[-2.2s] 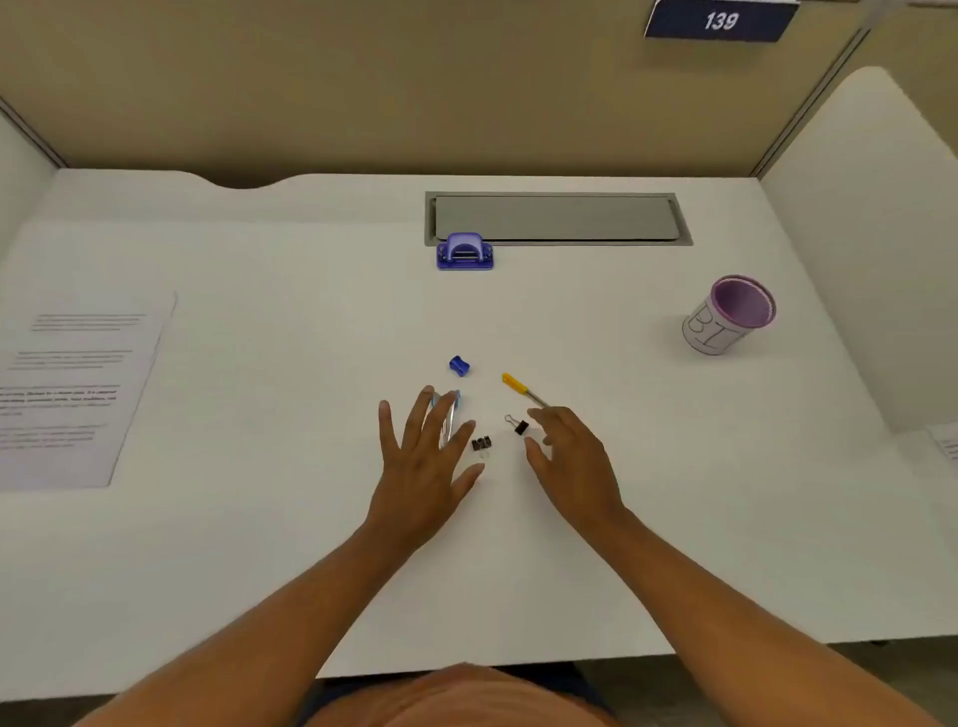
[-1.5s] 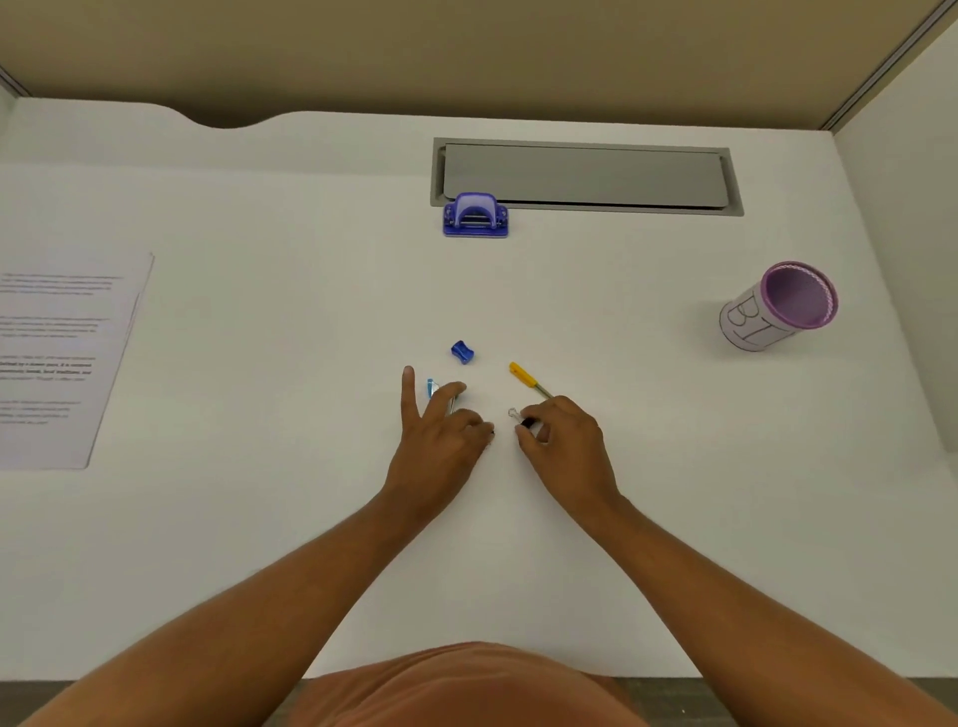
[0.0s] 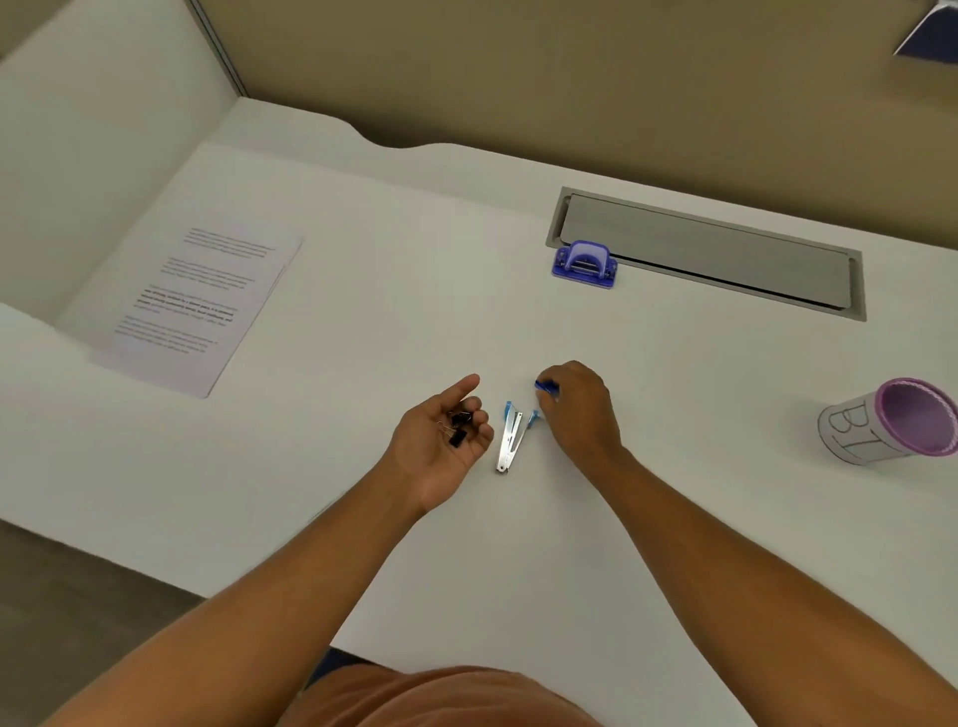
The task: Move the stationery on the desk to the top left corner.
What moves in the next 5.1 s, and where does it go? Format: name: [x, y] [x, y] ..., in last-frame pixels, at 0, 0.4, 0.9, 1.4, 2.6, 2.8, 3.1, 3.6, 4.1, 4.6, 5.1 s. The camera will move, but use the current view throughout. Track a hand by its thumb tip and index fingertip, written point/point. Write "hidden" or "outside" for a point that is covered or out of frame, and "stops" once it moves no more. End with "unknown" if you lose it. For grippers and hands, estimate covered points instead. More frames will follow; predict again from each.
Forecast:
black binder clip: [458, 438] [367, 377] hidden hidden hidden [236, 150] stops
black binder clip: [461, 418] [376, 359] [229, 210] hidden [246, 141] stops
small blue pencil sharpener: [546, 388] [467, 342] [309, 220] [277, 148] stops
silver and light blue stapler: [512, 436] [512, 436] [512, 436] [512, 436] [512, 436] [512, 436] [512, 436] [512, 436] [512, 436] [488, 394] [287, 260]
pen with yellow cap: [617, 447] [617, 447] [617, 447] [617, 447] [617, 447] [617, 447] [617, 447] [617, 447] [617, 447] [585, 415] [425, 321]
left hand: [470, 400]/[487, 385] [379, 341]/[388, 328] [226, 185]/[236, 172] [229, 123]/[243, 105] [251, 136]/[256, 100] [281, 192]/[284, 152] [355, 296]/[351, 237] [509, 438]/[502, 370] [533, 444]/[503, 416] [481, 403]/[476, 401] [287, 274]/[277, 281]
right hand: [546, 392]/[543, 387] [465, 349]/[462, 337] [309, 229]/[303, 218] [273, 152]/[275, 144] [279, 172]/[298, 144] [312, 229]/[330, 181] [385, 302]/[421, 247] [554, 457]/[594, 402] [612, 452]/[621, 433] [594, 429]/[586, 422] [427, 334]/[423, 326]

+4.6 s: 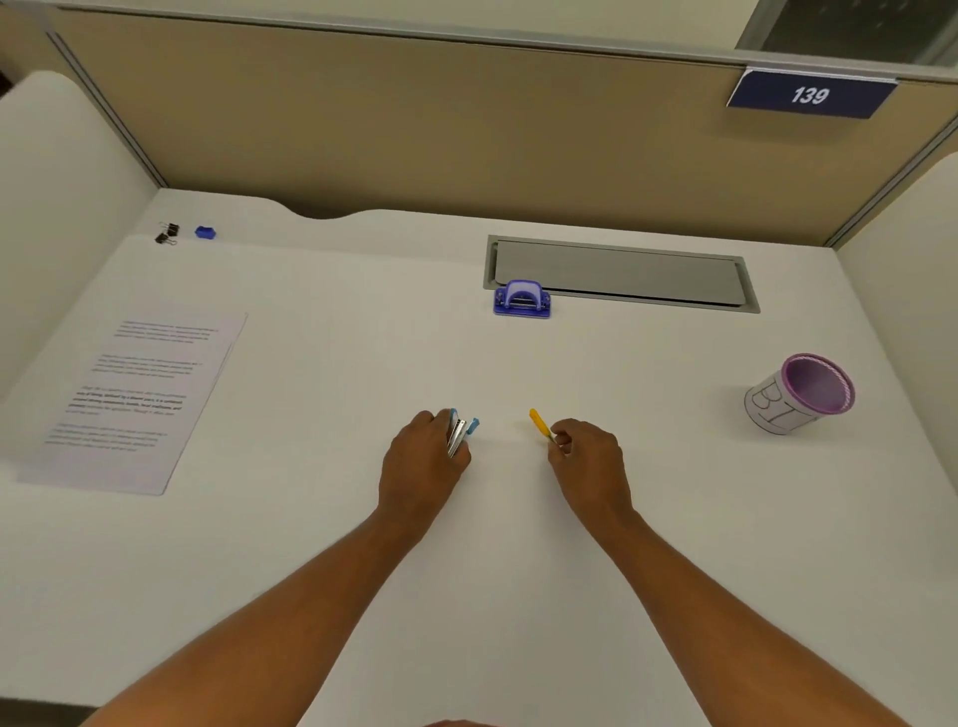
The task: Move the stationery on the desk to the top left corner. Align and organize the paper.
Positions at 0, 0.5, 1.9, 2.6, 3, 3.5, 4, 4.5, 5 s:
silver and light blue stapler: [460, 433] [245, 340] [163, 219] [159, 228] stops
pen with yellow cap: [551, 436] [388, 376] [232, 245] stops
left hand: [454, 443]/[449, 443] [242, 351]/[232, 360] [157, 223]/[150, 230] [152, 361]/[159, 343] [173, 419]/[177, 375] [181, 425]/[180, 377] [181, 425]/[181, 377] [178, 423]/[180, 377] [141, 400]/[160, 368]
right hand: [562, 448]/[554, 443] [391, 387]/[385, 380] [230, 231]/[239, 229] [212, 313]/[234, 298] [214, 339]/[241, 307] [182, 319]/[222, 313] [164, 300]/[208, 304] [184, 325]/[204, 311] [208, 354]/[208, 342]

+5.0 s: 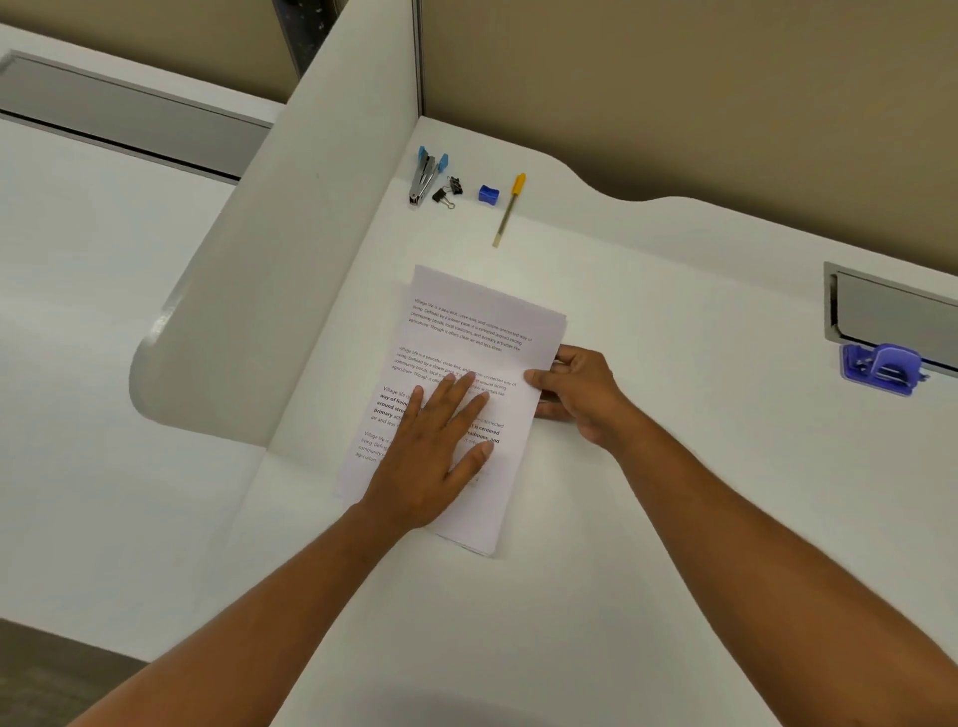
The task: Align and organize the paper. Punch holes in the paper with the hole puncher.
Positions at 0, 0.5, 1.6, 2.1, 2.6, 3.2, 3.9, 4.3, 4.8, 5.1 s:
stack of printed paper: [454, 405] [545, 417] [892, 546] [906, 527] [896, 492] [909, 478] [877, 465] [878, 461] [885, 457] [887, 456]
left hand: [486, 441]/[480, 390] [394, 457]/[356, 429] [786, 550]/[789, 537] [807, 501]/[819, 498] [805, 459]/[812, 462] outside/[903, 517] [896, 533]/[854, 510] [896, 525]/[869, 510] [905, 521]/[872, 496] [903, 519]/[867, 498]
right hand: [527, 378]/[522, 359] [628, 430]/[627, 407] outside outside outside outside outside outside [914, 390]/[905, 358] [890, 397]/[892, 359]

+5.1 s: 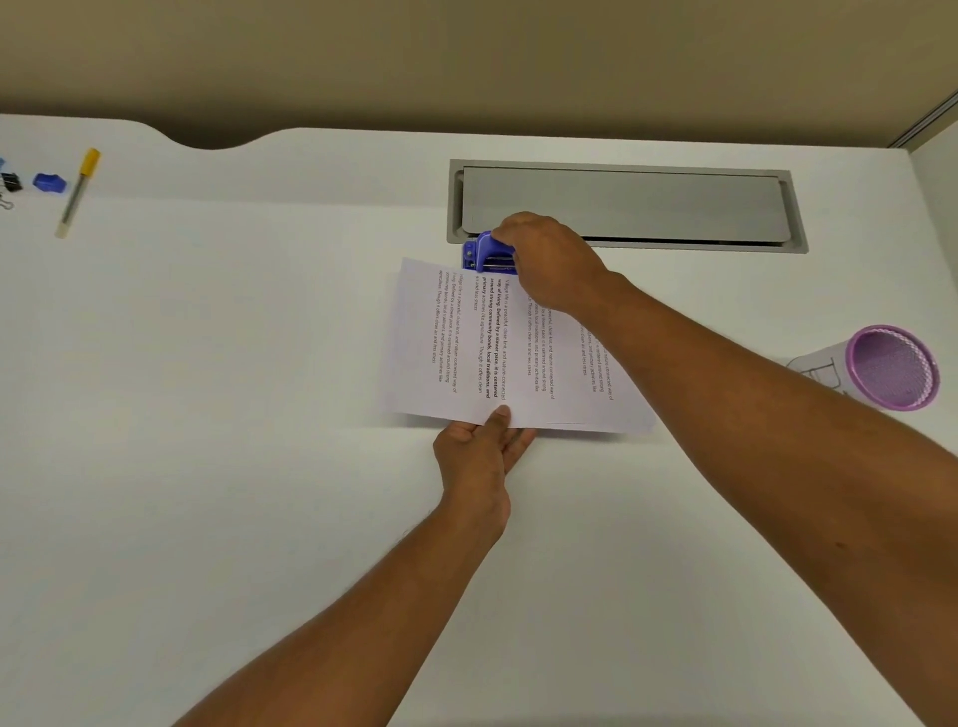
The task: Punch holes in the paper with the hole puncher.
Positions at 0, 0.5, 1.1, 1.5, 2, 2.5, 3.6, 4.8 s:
stack of printed paper: [516, 348] [515, 344] [510, 330] [508, 330] [505, 328] [504, 328] [503, 328] [502, 377]
left hand: [507, 411]/[492, 398] [507, 403]/[492, 391] [509, 388]/[492, 373] [506, 388]/[487, 372] [503, 387]/[483, 371] [501, 386]/[483, 369] [501, 388]/[485, 374] [493, 443]/[482, 433]
right hand: [506, 285]/[503, 245] [508, 284]/[501, 241] [514, 276]/[501, 244] [504, 285]/[495, 241] [504, 289]/[497, 231] [502, 290]/[499, 225] [498, 272]/[500, 253] [512, 259]/[500, 243]

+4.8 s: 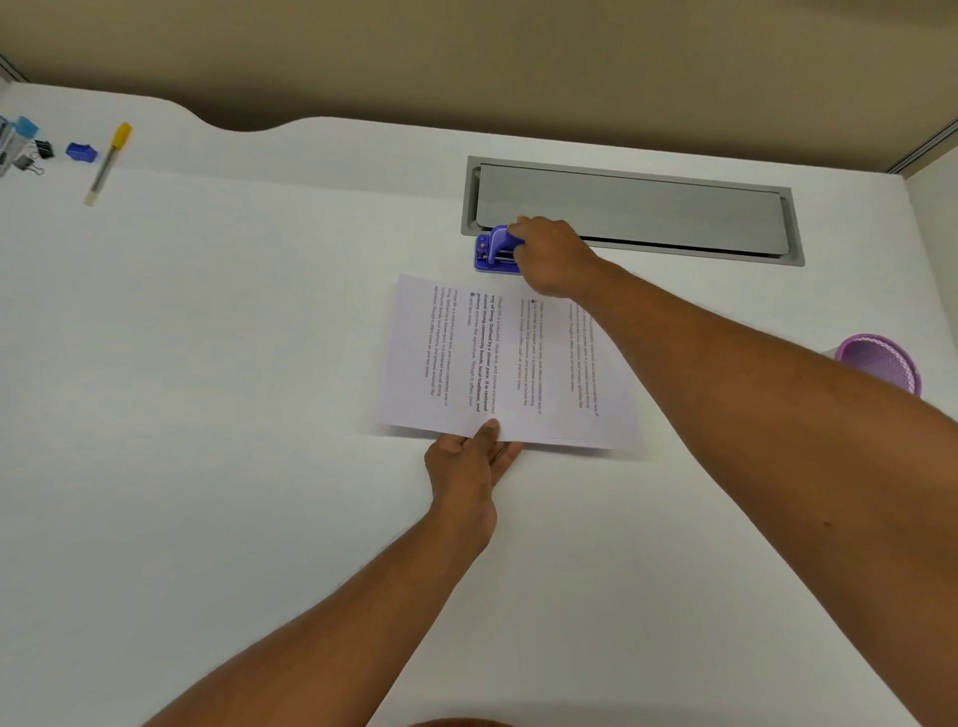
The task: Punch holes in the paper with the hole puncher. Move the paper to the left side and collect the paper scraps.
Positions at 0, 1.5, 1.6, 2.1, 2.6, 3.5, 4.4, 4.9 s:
stack of printed paper: [507, 364] [406, 457] [402, 451] [385, 413] [391, 410] [408, 426] [406, 435] [389, 433]
left hand: [495, 427]/[484, 418] [241, 430]/[257, 404] [236, 416]/[250, 396] [216, 407]/[213, 395] [207, 407]/[210, 390] [237, 414]/[245, 398] [207, 408]/[217, 386] [290, 544]/[295, 548]
right hand: [523, 252]/[513, 237] [525, 461]/[520, 435] [524, 454]/[518, 424] [528, 463]/[528, 450] [539, 458]/[543, 443] [545, 460]/[547, 446] [583, 413]/[604, 378] [473, 472]/[473, 443]

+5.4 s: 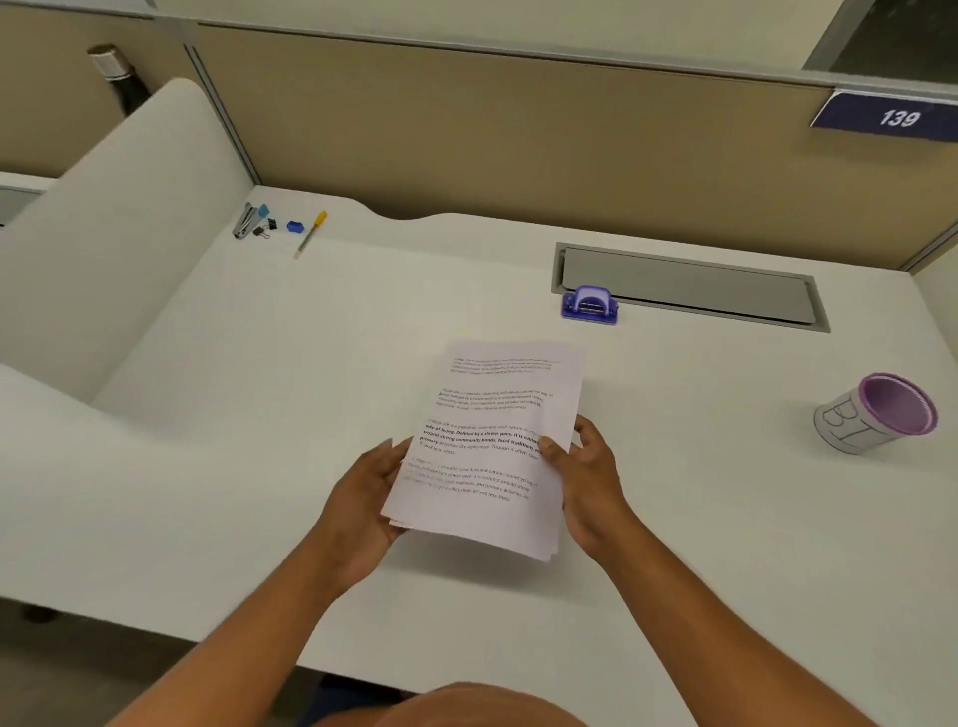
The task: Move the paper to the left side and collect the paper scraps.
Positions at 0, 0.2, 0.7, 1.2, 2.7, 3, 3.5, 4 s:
stack of printed paper: [489, 442] [440, 460] [328, 446] [276, 403] [260, 401] [264, 400] [251, 389] [245, 388]
left hand: [400, 443]/[431, 438] [374, 409]/[399, 411] [274, 411]/[285, 399] [214, 381]/[230, 373] [185, 423]/[194, 414] [189, 434]/[194, 411] [173, 419]/[182, 397] [191, 325]/[201, 325]
right hand: [541, 442]/[549, 419] [492, 447]/[500, 425] [371, 453]/[384, 425] [319, 408]/[343, 376] [297, 444]/[300, 416] [300, 444]/[311, 415] [286, 430]/[301, 413] [338, 348]/[347, 344]

